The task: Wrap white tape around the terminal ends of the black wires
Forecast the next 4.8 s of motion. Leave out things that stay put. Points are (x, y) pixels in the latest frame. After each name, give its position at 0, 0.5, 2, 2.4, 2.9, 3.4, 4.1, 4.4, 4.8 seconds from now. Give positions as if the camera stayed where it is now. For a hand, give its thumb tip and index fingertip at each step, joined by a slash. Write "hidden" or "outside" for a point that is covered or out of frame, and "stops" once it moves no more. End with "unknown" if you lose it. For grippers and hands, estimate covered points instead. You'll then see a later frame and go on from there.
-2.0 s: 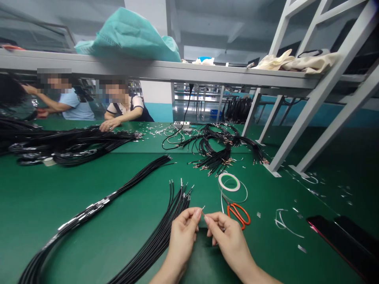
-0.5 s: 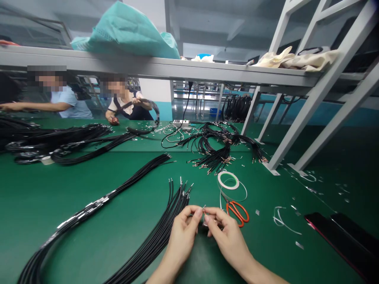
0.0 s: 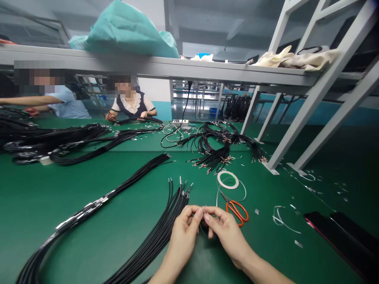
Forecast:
right hand: (206, 214)/(201, 211) (207, 214)/(205, 221) (204, 216)/(203, 225) (206, 214)/(205, 223) (206, 214)/(204, 221) (208, 213)/(206, 221) (209, 212)/(207, 221) (209, 212)/(205, 219) (208, 212)/(202, 212)

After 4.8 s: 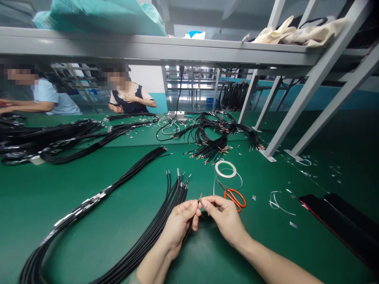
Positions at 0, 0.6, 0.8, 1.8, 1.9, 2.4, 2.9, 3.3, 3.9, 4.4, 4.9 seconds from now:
white tape strip: (203, 203) (206, 204) (208, 199) (212, 198) (212, 198) (212, 197) (212, 196) (213, 197) (214, 197) (213, 197) (210, 202)
left hand: (201, 202)/(202, 209) (203, 203)/(205, 214) (203, 202)/(205, 209) (206, 207)/(202, 207) stops
right hand: (204, 201)/(199, 202) (206, 196)/(204, 202) (211, 192)/(207, 196) (207, 197)/(208, 193) (206, 198)/(208, 194) (207, 197)/(209, 191) (207, 197)/(209, 191) (207, 198)/(210, 191) (207, 199)/(211, 191) (206, 200)/(210, 190) (211, 193)/(208, 188)

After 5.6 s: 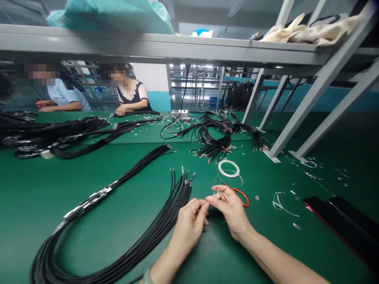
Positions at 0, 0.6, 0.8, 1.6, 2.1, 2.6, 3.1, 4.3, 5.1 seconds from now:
black wire with metal terminal: (207, 203) (207, 201) (208, 203) (208, 202) (195, 254) stops
white tape strip: (219, 195) (217, 195) (217, 193) (218, 191) (214, 205) (209, 201) (208, 199) (201, 199) (201, 199)
left hand: (209, 206)/(210, 214) (207, 204)/(211, 208) (208, 204)/(210, 213) (209, 204)/(213, 211) (191, 236)/(196, 233) (149, 235)/(155, 237) (182, 198)/(182, 197) (195, 206)/(193, 214) (194, 203)/(197, 214)
right hand: (210, 196)/(214, 187) (214, 191)/(215, 185) (211, 195)/(214, 185) (214, 192)/(213, 182) (214, 193)/(208, 183) (208, 200)/(206, 188) stops

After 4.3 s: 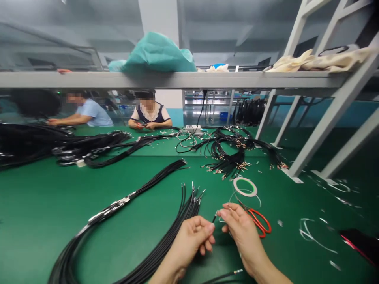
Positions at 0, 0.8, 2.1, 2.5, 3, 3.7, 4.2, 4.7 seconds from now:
black wire with metal terminal: (213, 221) (214, 220) (216, 219) (214, 219) (212, 215) (210, 214) (209, 214) (209, 217)
white tape strip: (220, 216) (221, 217) (222, 216) (222, 216) (217, 228) (215, 232) (215, 235) (218, 229)
left hand: (216, 223)/(213, 232) (214, 220)/(217, 232) (218, 222)/(216, 228) (217, 219)/(215, 225) (217, 219)/(216, 219) (217, 219)/(217, 219) (215, 216)/(217, 224) (214, 220)/(217, 219)
right hand: (224, 210)/(224, 206) (223, 211)/(223, 205) (221, 214)/(221, 205) (221, 213)/(220, 206) (219, 219)/(211, 211) (218, 222)/(210, 210) (217, 225)/(211, 207) (220, 217)/(214, 218)

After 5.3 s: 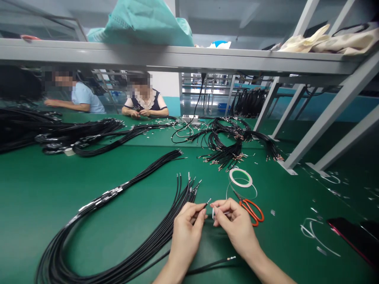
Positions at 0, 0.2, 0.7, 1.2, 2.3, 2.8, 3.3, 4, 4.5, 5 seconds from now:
white tape strip: (213, 213) (214, 210) (215, 209) (214, 213) (214, 224) (214, 224) (214, 225) (213, 223) (210, 220) (210, 218)
left hand: (206, 211)/(209, 205) (205, 211)/(208, 205) (205, 212)/(209, 204) (206, 213)/(209, 209) (208, 217)/(213, 212) (208, 218)/(213, 209) (208, 213)/(211, 207) (211, 208)/(209, 209) (206, 204)/(205, 207) (206, 207)/(205, 208)
right hand: (215, 208)/(218, 215) (215, 207)/(217, 207) (213, 208)/(210, 206) (214, 208)/(213, 211) (212, 209)/(214, 215) (212, 209)/(214, 214) (211, 208)/(212, 213) (212, 209)/(209, 213) (209, 210)/(208, 216) (210, 210)/(211, 217)

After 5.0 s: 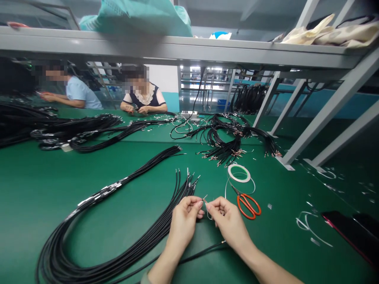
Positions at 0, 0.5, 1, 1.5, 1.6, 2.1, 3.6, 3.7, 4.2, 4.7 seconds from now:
white tape strip: (208, 212) (208, 212) (209, 213) (210, 214) (210, 214) (209, 216) (218, 211) (219, 213) (217, 210) (219, 215)
left hand: (204, 202)/(203, 202) (205, 201)/(204, 205) (206, 203)/(206, 210) (205, 203)/(206, 213) (205, 204)/(206, 214) (205, 204)/(206, 212) (206, 205)/(204, 205) (207, 206)/(205, 206) (209, 206)/(208, 211) (207, 205)/(209, 211)
right hand: (208, 204)/(208, 211) (209, 203)/(208, 210) (209, 202)/(209, 210) (208, 203)/(209, 210) (208, 203)/(209, 210) (208, 202)/(204, 203) (213, 197)/(209, 202) (213, 197)/(208, 201) (210, 200)/(208, 205) (210, 199)/(208, 205)

